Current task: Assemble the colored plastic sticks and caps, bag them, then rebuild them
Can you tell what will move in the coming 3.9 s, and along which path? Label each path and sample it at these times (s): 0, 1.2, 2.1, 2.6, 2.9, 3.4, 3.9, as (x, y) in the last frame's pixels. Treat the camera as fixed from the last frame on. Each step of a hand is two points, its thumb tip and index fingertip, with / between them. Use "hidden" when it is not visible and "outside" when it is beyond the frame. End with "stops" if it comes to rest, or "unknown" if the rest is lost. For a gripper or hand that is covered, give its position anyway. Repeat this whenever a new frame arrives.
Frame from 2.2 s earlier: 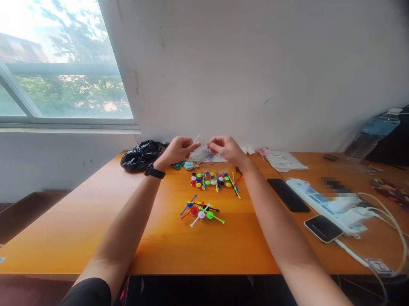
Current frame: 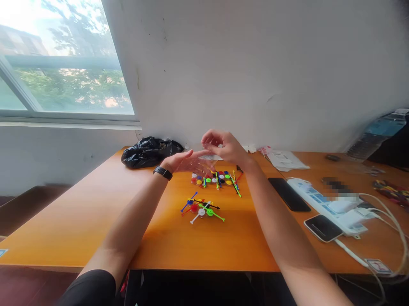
clear plastic bag: (200, 163) (197, 155) (188, 161) (184, 151) (191, 151) (195, 147) (198, 145)
blue stick with blue cap: (190, 201) (190, 201) (183, 185) (178, 174) (213, 138) (200, 146) (189, 149)
left hand: (195, 152)/(216, 158) (198, 170)/(208, 155) (184, 173)/(192, 153) (183, 163)/(187, 156) (191, 160)/(196, 139) (200, 154)/(205, 132) (196, 151)/(202, 130)
right hand: (201, 146)/(204, 146) (218, 176)/(206, 165) unknown

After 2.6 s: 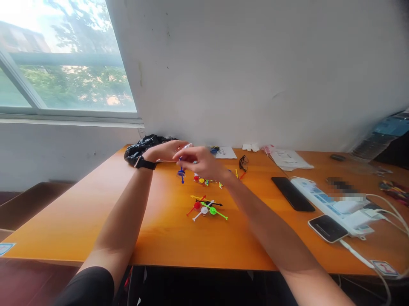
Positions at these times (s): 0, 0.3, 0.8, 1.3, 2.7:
clear plastic bag: (187, 150) (194, 150) (198, 145) (201, 143) (198, 157)
blue stick with blue cap: (181, 173) (216, 137) (203, 144) (192, 147) hidden
yellow stick with yellow cap: (201, 199) (201, 199) (201, 199) (201, 199) (199, 190)
left hand: (185, 161)/(190, 155) (194, 158)/(199, 138) (203, 153)/(209, 130) (199, 149)/(206, 128) (197, 164)/(204, 152)
right hand: (178, 163)/(175, 162) (223, 125)/(223, 128) (211, 136)/(213, 135) (218, 131)/(216, 134) (208, 191)/(205, 189)

